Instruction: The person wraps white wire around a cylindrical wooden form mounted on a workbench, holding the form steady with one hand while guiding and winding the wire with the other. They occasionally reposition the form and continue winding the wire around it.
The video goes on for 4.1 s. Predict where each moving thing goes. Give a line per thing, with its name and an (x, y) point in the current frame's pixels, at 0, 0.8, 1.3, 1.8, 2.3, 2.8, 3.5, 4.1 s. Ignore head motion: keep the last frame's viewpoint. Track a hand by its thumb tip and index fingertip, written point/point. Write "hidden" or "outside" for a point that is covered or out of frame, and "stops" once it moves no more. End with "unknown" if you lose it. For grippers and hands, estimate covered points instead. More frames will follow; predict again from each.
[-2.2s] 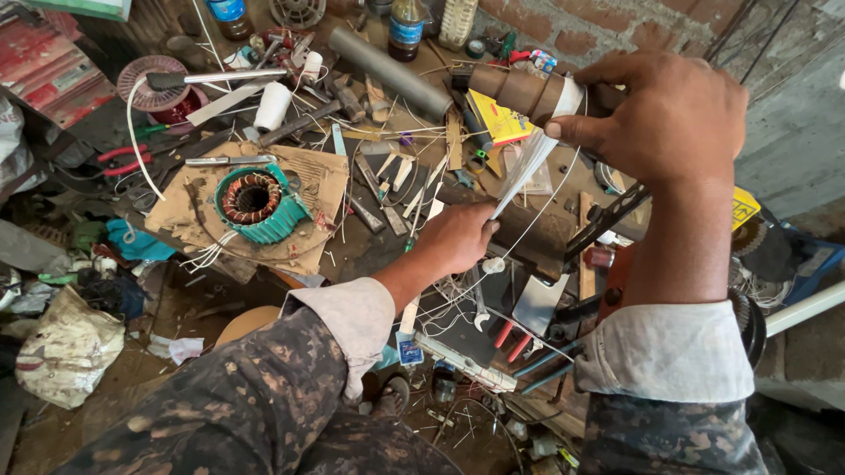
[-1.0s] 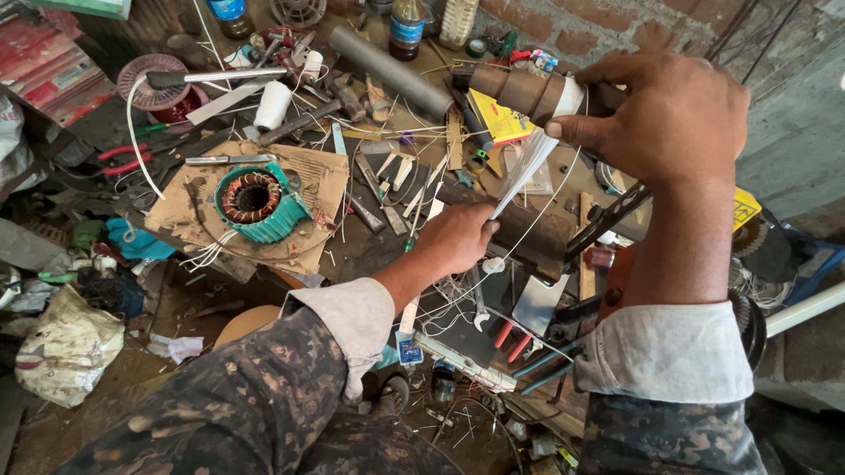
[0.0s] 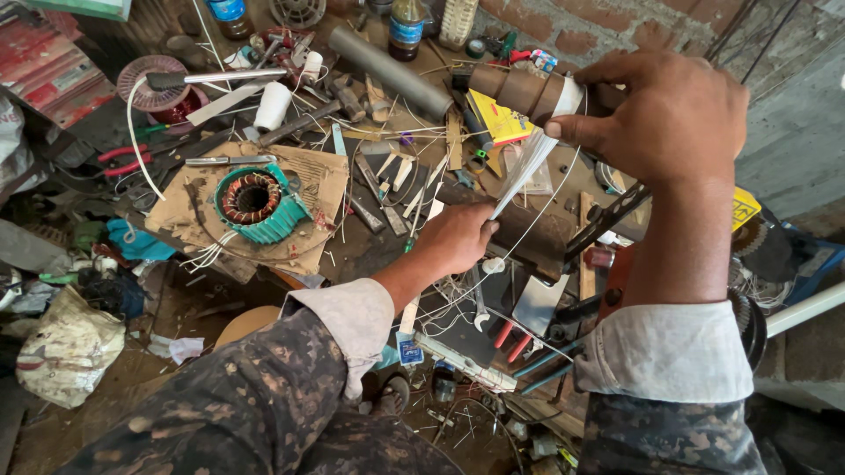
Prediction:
white wire: (531, 162) (527, 168) (526, 172) (522, 181) (527, 167) (520, 163) (502, 154) (498, 152)
right hand: (555, 135)/(593, 74) (553, 136)/(589, 75) (551, 142)/(588, 83) (549, 139)/(586, 79) (552, 134)/(586, 73) (545, 131)/(581, 69) (530, 121)/(558, 66) (525, 117)/(559, 70)

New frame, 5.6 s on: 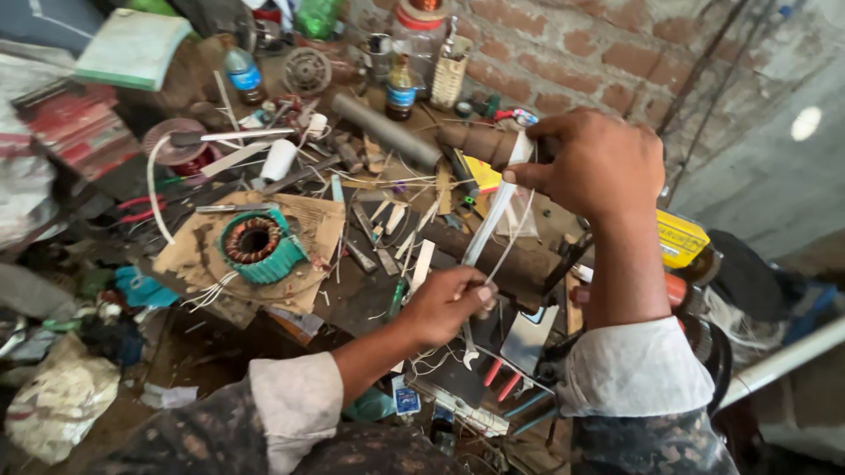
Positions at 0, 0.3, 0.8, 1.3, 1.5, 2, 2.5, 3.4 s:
white wire: (496, 211) (506, 218) (523, 232) (507, 219) (500, 218) (494, 216) (506, 208) (521, 188)
left hand: (490, 294)/(492, 294) (486, 309)/(484, 315) (476, 325)/(473, 337) (471, 310)/(469, 321) (469, 312)/(467, 323) (460, 319)/(458, 329) (460, 225)/(441, 156) (458, 223)/(492, 168)
right hand: (511, 179)/(537, 132) (521, 189)/(550, 138) (535, 194)/(567, 144) (521, 175)/(548, 134) (512, 173)/(540, 138) (506, 175)/(535, 138) (520, 157)/(550, 117) (593, 239)/(623, 192)

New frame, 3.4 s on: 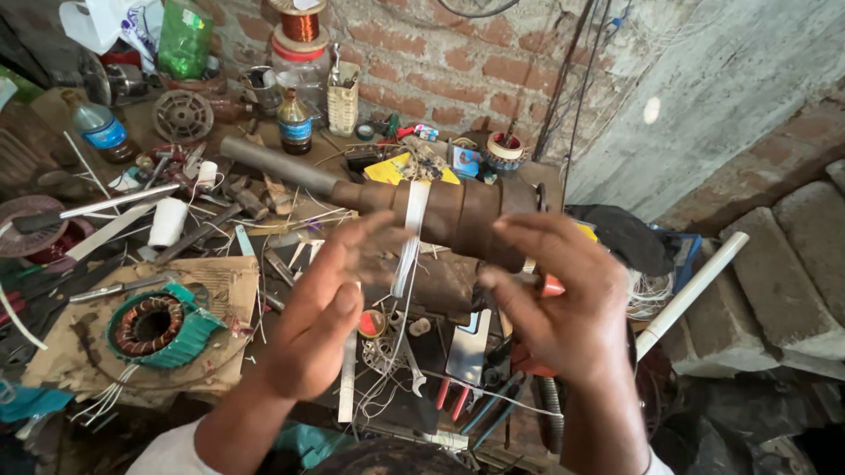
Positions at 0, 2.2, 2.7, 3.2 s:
white wire: (411, 240) hidden hidden (425, 206)

